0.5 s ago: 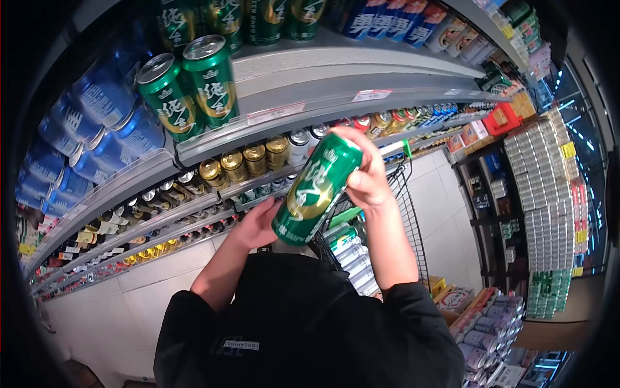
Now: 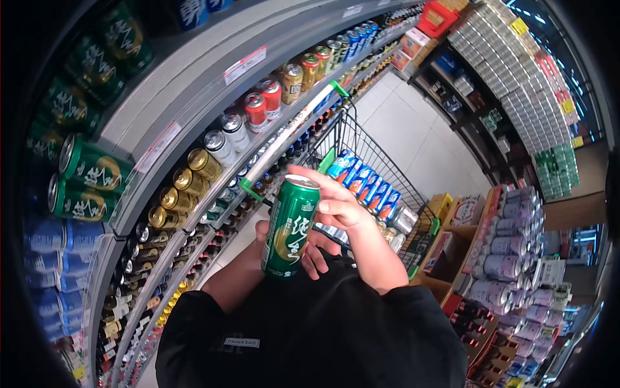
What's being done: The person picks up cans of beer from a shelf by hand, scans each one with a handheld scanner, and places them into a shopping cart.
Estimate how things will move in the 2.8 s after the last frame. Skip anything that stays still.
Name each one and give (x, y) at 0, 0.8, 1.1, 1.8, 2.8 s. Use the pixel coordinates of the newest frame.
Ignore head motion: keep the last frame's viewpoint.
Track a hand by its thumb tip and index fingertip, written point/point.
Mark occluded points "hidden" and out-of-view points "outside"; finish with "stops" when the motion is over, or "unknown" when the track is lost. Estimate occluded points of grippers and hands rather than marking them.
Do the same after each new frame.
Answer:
green beer can: (291, 227) (347, 217) (363, 224) (347, 223) (341, 212)
black and orange barcode scanner: hidden (359, 299) (407, 285) (383, 290) hidden
left hand: (255, 215)/(329, 219) (344, 190)/(362, 213) (368, 202)/(375, 220) (354, 209)/(355, 221) (343, 210)/(331, 198)
right hand: (321, 207)/(293, 173) (363, 296)/(358, 296) (405, 286)/(413, 272) (383, 296)/(389, 284) (340, 202)/(350, 209)

